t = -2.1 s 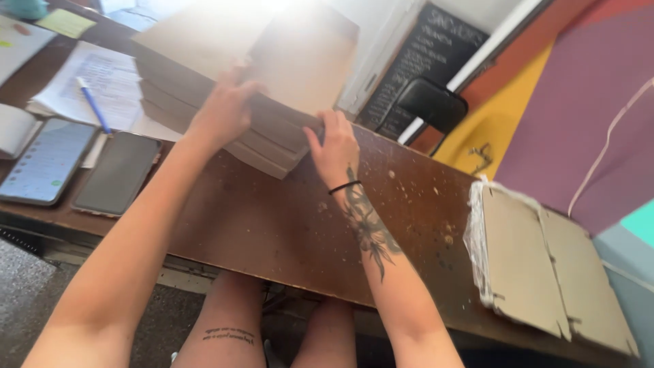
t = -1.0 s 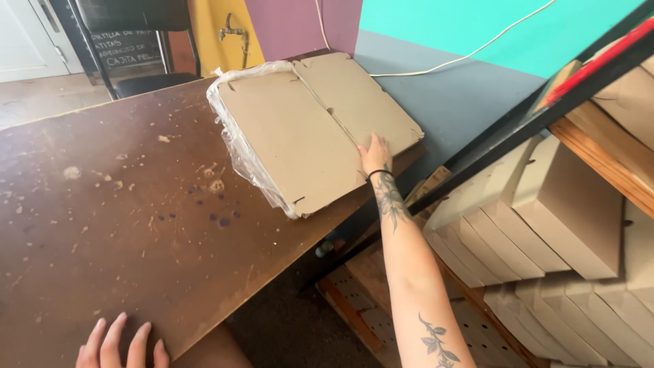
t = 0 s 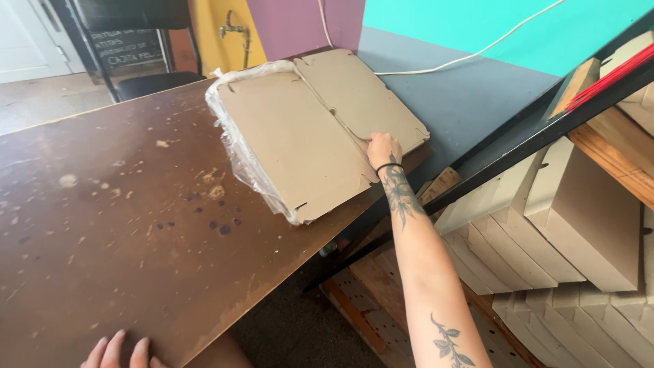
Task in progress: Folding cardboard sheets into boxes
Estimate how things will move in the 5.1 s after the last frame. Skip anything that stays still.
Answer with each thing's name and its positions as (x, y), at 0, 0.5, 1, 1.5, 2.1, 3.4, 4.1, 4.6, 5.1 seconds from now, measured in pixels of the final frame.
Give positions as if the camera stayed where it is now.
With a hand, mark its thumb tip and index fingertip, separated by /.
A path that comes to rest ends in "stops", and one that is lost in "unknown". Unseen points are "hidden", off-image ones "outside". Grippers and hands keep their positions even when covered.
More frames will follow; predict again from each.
cardboard box lid with thumb notches: (363, 102) (160, 263) outside outside outside outside outside outside outside
right hand: (373, 143)/(370, 144) (184, 345)/(180, 341) outside outside outside outside outside (170, 363)/(181, 352) outside/(177, 342)

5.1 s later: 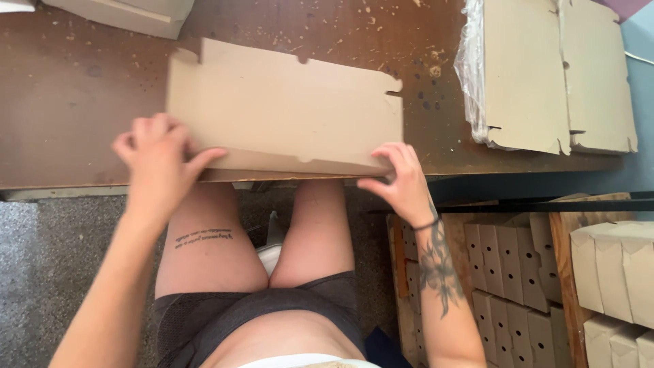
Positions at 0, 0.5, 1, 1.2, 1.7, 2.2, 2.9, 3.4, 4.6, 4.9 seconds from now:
cardboard box lid with thumb notches: (289, 112) (267, 108) (280, 114) (317, 127) (337, 87) (334, 86) (334, 93) (333, 93) (326, 100) (327, 102)
left hand: (220, 155)/(192, 153) (288, 197)/(293, 162) (307, 192)/(311, 177) (326, 185)/(331, 179) (284, 189)/(287, 185) (300, 180)/(302, 164) (292, 181)/(294, 166) (294, 179)/(296, 164) (308, 185)/(302, 188) (307, 186)/(303, 190)
right hand: (357, 181)/(373, 157) (378, 171)/(380, 172) (379, 186)/(388, 189) (357, 240)/(362, 247) (308, 214)/(304, 206) (353, 188)/(356, 175) (355, 197)/(367, 194) (353, 198)/(363, 181) (323, 214)/(336, 182) (344, 199)/(341, 193)

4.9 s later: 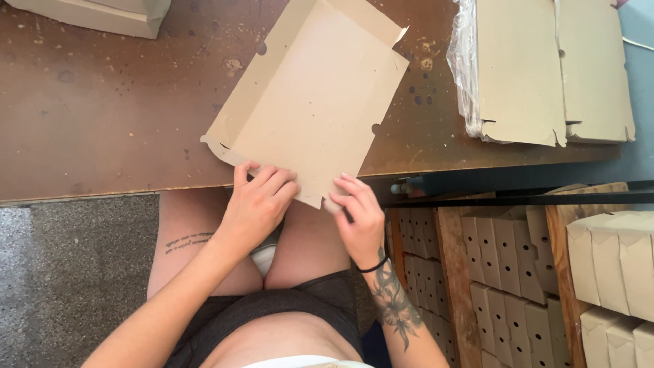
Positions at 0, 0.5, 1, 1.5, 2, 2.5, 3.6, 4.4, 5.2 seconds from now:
cardboard box lid with thumb notches: (312, 100) (311, 97) (293, 111) (280, 113) (278, 101) (279, 101) (297, 103) (284, 90) (276, 107)
left hand: (294, 189)/(290, 193) (290, 190)/(293, 195) (190, 155)/(203, 149) (205, 195)/(208, 165) (210, 150)/(183, 150) (205, 150)/(175, 162) (316, 204)/(305, 205) (299, 188)/(290, 191) (324, 216)/(321, 209)
right hand: (333, 200)/(329, 194) (332, 192)/(346, 192) (309, 224)/(312, 213) (343, 185)/(341, 162) (342, 146)/(354, 141) (378, 157)/(391, 153) (342, 207)/(339, 208) (318, 190)/(321, 190) (348, 214)/(349, 214)

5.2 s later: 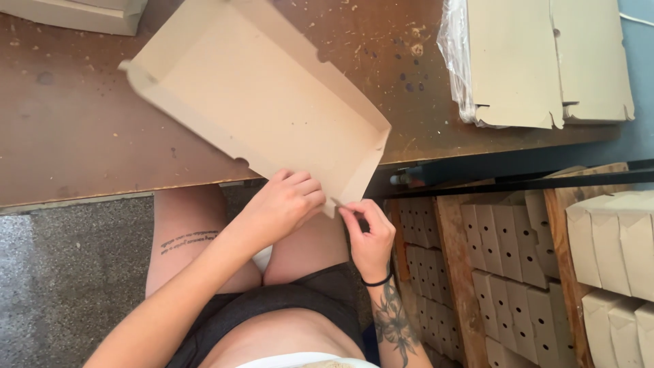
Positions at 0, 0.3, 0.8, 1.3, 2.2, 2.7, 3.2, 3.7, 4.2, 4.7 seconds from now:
cardboard box lid with thumb notches: (264, 100) (261, 94) (252, 92) (297, 105) (270, 96) (268, 92) (263, 84) (208, 132) (205, 134) (192, 133)
left hand: (318, 209)/(314, 202) (335, 188)/(322, 188) (334, 179)/(325, 179) (241, 176)/(240, 170) (294, 195)/(283, 197) (293, 179)/(286, 183) (278, 190)/(273, 186) (304, 210)/(309, 198) (302, 184)/(296, 185) (300, 188)/(301, 180)
right hand: (342, 206)/(343, 206) (357, 199)/(356, 198) (340, 184)/(340, 187) (403, 150)/(405, 140) (323, 194)/(321, 194) (317, 189)/(319, 188) (314, 182)/(317, 184) (333, 196)/(336, 168) (344, 189)/(339, 187) (312, 189)/(313, 190)

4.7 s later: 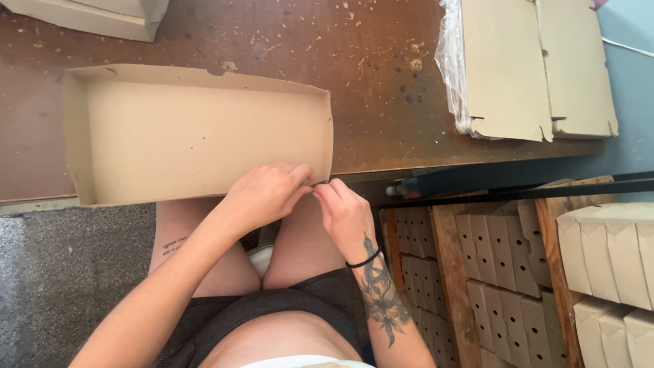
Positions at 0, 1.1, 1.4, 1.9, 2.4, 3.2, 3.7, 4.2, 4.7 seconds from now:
cardboard box lid with thumb notches: (202, 135) (373, 159) (286, 65) (270, 120) (311, 156) (341, 131) (293, 95) (297, 120) (296, 124)
folded cardboard box base tray: hidden hidden hidden hidden hidden (236, 117) (260, 212) (272, 172) hidden
left hand: (304, 191)/(304, 183) (319, 217)/(335, 197) (242, 57)/(244, 1) outside (138, 5)/(166, 17) (293, 259)/(245, 170) (267, 188)/(233, 109) (287, 224)/(235, 158) (279, 219)/(218, 160)
right hand: (316, 191)/(316, 193) (345, 192)/(369, 150) (320, 186)/(342, 136) (307, 196)/(306, 162) (352, 225)/(347, 188) (388, 195)/(376, 170) (346, 115)/(358, 108) (352, 153)/(359, 138) (344, 163)/(339, 155)

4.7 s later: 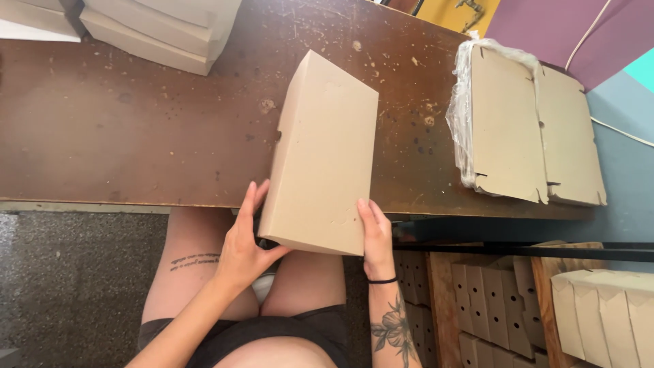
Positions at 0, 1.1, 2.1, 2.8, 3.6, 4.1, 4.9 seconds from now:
cardboard box lid with thumb notches: (323, 158) (355, 149) (335, 17) outside hidden hidden hidden
folded cardboard box base tray: hidden (312, 186) (285, 5) outside hidden hidden hidden
flat cardboard sheet with corner tabs: (507, 123) (507, 123) (507, 123) (507, 123) (510, 119) (508, 124) (330, 143)
left hand: (296, 244)/(252, 183) (304, 265)/(320, 222) (196, 174)/(205, 141) (206, 148)/(202, 138) unknown
right hand: (361, 199)/(356, 192) (373, 208)/(349, 202) (343, 115)/(391, 76) outside (460, 175)/(487, 161) (475, 172)/(479, 169) (241, 220)/(257, 197)

